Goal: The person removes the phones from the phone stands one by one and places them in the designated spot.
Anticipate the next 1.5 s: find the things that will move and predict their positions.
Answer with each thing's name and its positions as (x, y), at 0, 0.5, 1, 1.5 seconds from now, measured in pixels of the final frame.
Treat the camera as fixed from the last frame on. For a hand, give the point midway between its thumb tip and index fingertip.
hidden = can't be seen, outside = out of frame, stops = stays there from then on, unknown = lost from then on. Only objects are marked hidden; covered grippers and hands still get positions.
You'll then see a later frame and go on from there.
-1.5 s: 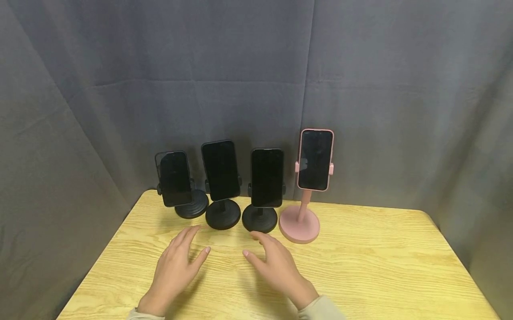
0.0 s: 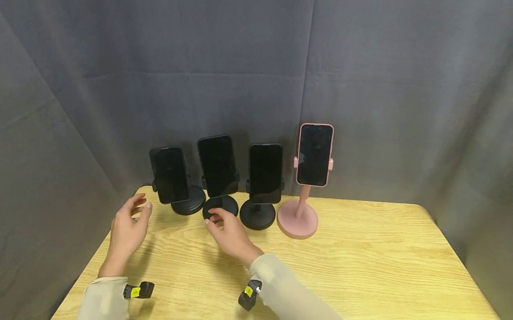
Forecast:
left hand: (154, 196) (155, 187) (161, 181) (167, 181)
right hand: (210, 212) (202, 200) (194, 187) (193, 187)

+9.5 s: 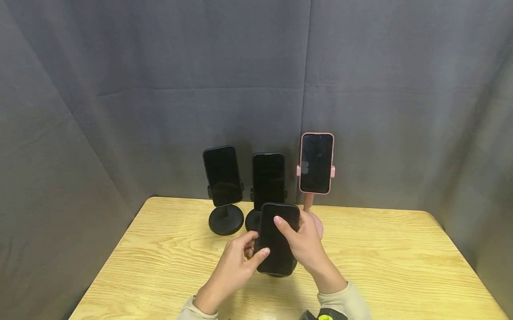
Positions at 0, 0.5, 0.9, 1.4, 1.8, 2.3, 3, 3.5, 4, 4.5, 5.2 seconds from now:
black smartphone: (278, 238) (279, 240) (279, 239) (278, 238) (278, 236) (278, 229) (280, 227) (281, 226) stops
right hand: (274, 213) (275, 213) (276, 213) (275, 211) (276, 210) (276, 205) (278, 201) (279, 200) (279, 198) stops

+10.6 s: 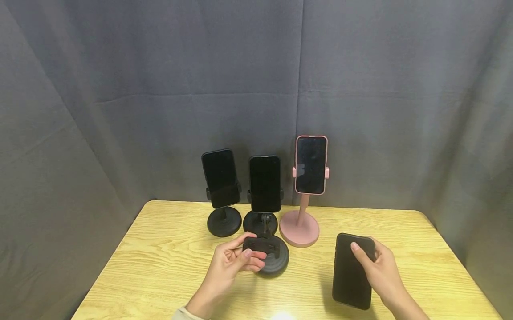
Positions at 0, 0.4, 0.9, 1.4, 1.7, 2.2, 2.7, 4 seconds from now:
black smartphone: (354, 270) (359, 271) (364, 275) (368, 281) (372, 282) (374, 285) (377, 288) (385, 292)
black phone stand with ridged round base: (267, 247) (256, 245) (238, 246) (217, 245) (203, 238) (186, 227) (180, 221) (183, 208)
left hand: (256, 238) (242, 236) (222, 238) (200, 238) (186, 233) (170, 223) (168, 212) (174, 195)
right hand: (347, 237) (352, 238) (355, 242) (359, 246) (362, 249) (364, 254) (367, 256) (376, 259)

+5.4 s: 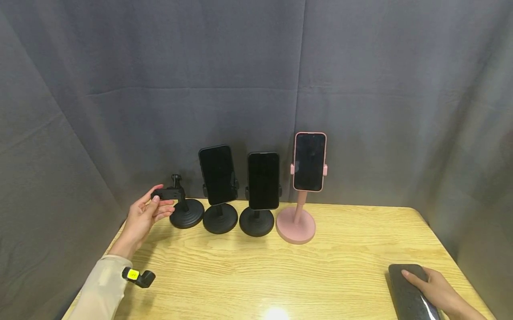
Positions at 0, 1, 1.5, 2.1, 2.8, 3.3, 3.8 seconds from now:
left hand: (168, 188) (169, 188) (169, 188) (169, 188) (164, 198) (167, 205) (172, 207)
right hand: (399, 263) (406, 274) (405, 276) (405, 276) (407, 273) (408, 262) (393, 255)

